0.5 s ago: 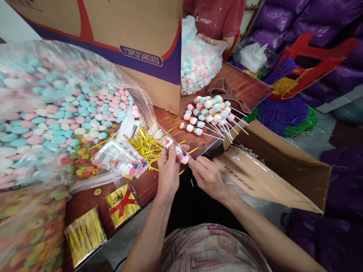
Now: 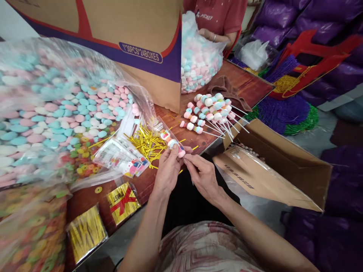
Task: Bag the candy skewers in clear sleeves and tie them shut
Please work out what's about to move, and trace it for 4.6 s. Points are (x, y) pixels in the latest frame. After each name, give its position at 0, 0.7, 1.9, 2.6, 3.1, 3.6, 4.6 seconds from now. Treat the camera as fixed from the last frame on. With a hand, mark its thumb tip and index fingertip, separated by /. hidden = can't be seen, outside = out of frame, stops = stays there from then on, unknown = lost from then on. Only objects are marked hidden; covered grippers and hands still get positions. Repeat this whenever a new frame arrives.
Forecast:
pastel marshmallow skewer: (173, 144) (167, 143) (135, 150) (140, 145) (166, 143) (164, 141) (176, 140)
clear printed candy sleeve: (169, 139) (165, 141) (135, 148) (140, 143) (166, 141) (164, 140) (177, 138)
gold twist tie: hidden hidden hidden (162, 140) (174, 146) (169, 159) (172, 157)
left hand: (179, 143)/(184, 147) (177, 145)/(181, 147) (145, 165)/(145, 164) (147, 155)/(143, 158) (164, 155)/(165, 156) (164, 152)/(164, 160) (173, 156)/(176, 157)
right hand: (187, 161)/(180, 159) (187, 167)/(186, 175) (167, 150)/(167, 152) (164, 137)/(163, 134) (168, 156)/(168, 156) (173, 158)/(173, 159) (178, 157)/(182, 160)

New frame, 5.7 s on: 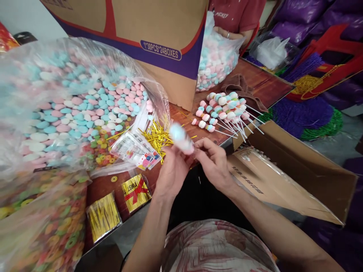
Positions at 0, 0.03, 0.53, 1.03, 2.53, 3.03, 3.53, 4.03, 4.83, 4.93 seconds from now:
pastel marshmallow skewer: (181, 140) (181, 164) (184, 139) (283, 136) hidden hidden hidden hidden hidden hidden
clear printed candy sleeve: (180, 138) (181, 166) (184, 138) (284, 135) hidden hidden hidden hidden hidden hidden
clear printed candy sleeve: hidden hidden (134, 151) hidden (186, 143) (169, 135) (161, 134) (168, 139) (170, 140) (171, 140)
pastel marshmallow skewer: (206, 117) (206, 117) (206, 117) (206, 117) (206, 117) (206, 117) (199, 130) (198, 145) stops
left hand: (172, 141)/(190, 147) (172, 142)/(191, 151) (198, 155)/(202, 152) unknown
right hand: (195, 147)/(195, 153) (195, 147)/(195, 153) (197, 161)/(196, 172) (265, 135)/(261, 135) (204, 134)/(208, 148) (220, 124)/(217, 125) (217, 139)/(214, 140) (221, 149)/(216, 151) (224, 151)/(220, 153) (225, 152)/(221, 154)

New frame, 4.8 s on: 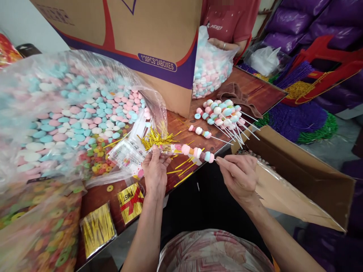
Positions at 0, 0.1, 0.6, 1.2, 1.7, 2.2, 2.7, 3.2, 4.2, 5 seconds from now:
pastel marshmallow skewer: (197, 153) (198, 154) (197, 156) (198, 158) (198, 154) (198, 156) (200, 155) (195, 160) (195, 160) (192, 164)
left hand: (161, 144)/(160, 150) (161, 144)/(160, 150) (159, 144)/(159, 148) (159, 144)/(157, 149) (164, 144)/(162, 148) (157, 143)/(160, 150) (154, 145)/(159, 150) (153, 143)/(161, 149) (154, 146)/(159, 158) (154, 146)/(160, 152)
right hand: (221, 160)/(217, 161) (222, 160)/(217, 163) (221, 161)/(219, 165) (223, 165)/(219, 170) (219, 162)/(218, 165) (220, 162)/(219, 164) (221, 164)/(221, 167) (216, 167)/(215, 169) (220, 167)/(219, 169) (211, 171)/(211, 175)

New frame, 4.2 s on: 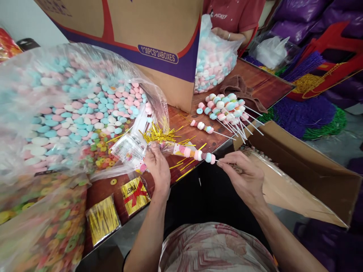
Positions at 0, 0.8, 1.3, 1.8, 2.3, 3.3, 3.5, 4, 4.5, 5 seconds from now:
clear printed candy sleeve: (167, 148) (167, 148) (169, 148) (165, 147) (160, 149) (172, 152) (172, 151) (174, 147) (174, 148) (172, 150)
pastel marshmallow skewer: (197, 155) (194, 158) (196, 154) (199, 152) (187, 157) (188, 157) (187, 156) (183, 153) (183, 154) (179, 155)
left hand: (155, 140)/(161, 152) (155, 140)/(162, 147) (156, 138)/(161, 145) (151, 139)/(158, 145) (147, 141)/(157, 146) (157, 142)/(166, 152) (158, 141)/(169, 146) (172, 143)/(178, 146) (170, 143)/(181, 146) (173, 143)/(180, 149)
right hand: (221, 161)/(220, 164) (213, 166)/(213, 169) (216, 162)/(216, 168) (217, 162)/(217, 168) (211, 169)/(209, 173) (210, 168)/(207, 170) (209, 167)/(206, 169) (201, 165)/(197, 166) (198, 165)/(200, 171) (198, 166)/(194, 169)

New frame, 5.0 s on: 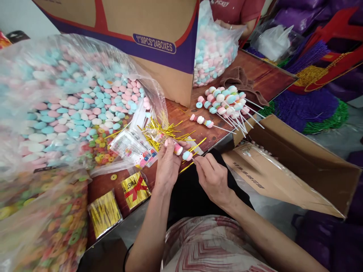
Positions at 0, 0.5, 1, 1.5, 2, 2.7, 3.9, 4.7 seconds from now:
clear printed candy sleeve: (170, 144) (170, 145) (170, 144) (165, 146) (164, 150) (167, 148) (166, 135) (139, 145)
pastel marshmallow skewer: (178, 150) (177, 150) (176, 149) (177, 154) (179, 156) (179, 152) (168, 137) (140, 146)
left hand: (172, 137)/(178, 144) (175, 138)/(179, 144) (172, 136)/(179, 140) (160, 131)/(168, 140) (160, 132)/(174, 142) (162, 132)/(175, 142) (183, 147)/(193, 150) (151, 159)/(151, 163)
right hand: (197, 161)/(193, 164) (196, 160)/(193, 168) (194, 158)/(193, 166) (196, 163)/(195, 171) (202, 161)/(202, 169) (199, 160)/(195, 163) (183, 160)/(187, 172) (157, 176)/(167, 186)

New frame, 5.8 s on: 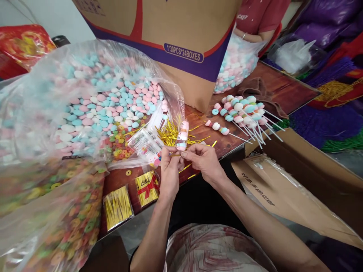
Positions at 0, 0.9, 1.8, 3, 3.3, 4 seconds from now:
clear printed candy sleeve: (182, 137) (203, 140) (201, 136) (343, 147) hidden hidden
pastel marshmallow skewer: (182, 138) (203, 141) (201, 138) (343, 147) hidden hidden
gold twist tie: (178, 154) (198, 158) (203, 154) hidden hidden hidden
left hand: (183, 153)/(177, 153) (202, 155)/(197, 161) (203, 153)/(201, 154) (224, 106)/(226, 106) (218, 108)/(220, 110) (202, 128)/(206, 126)
right hand: (181, 152)/(187, 156) (200, 157)/(201, 159) (209, 156)/(201, 157) (297, 148)/(286, 147) (234, 137)/(228, 131) (233, 141)/(228, 145)

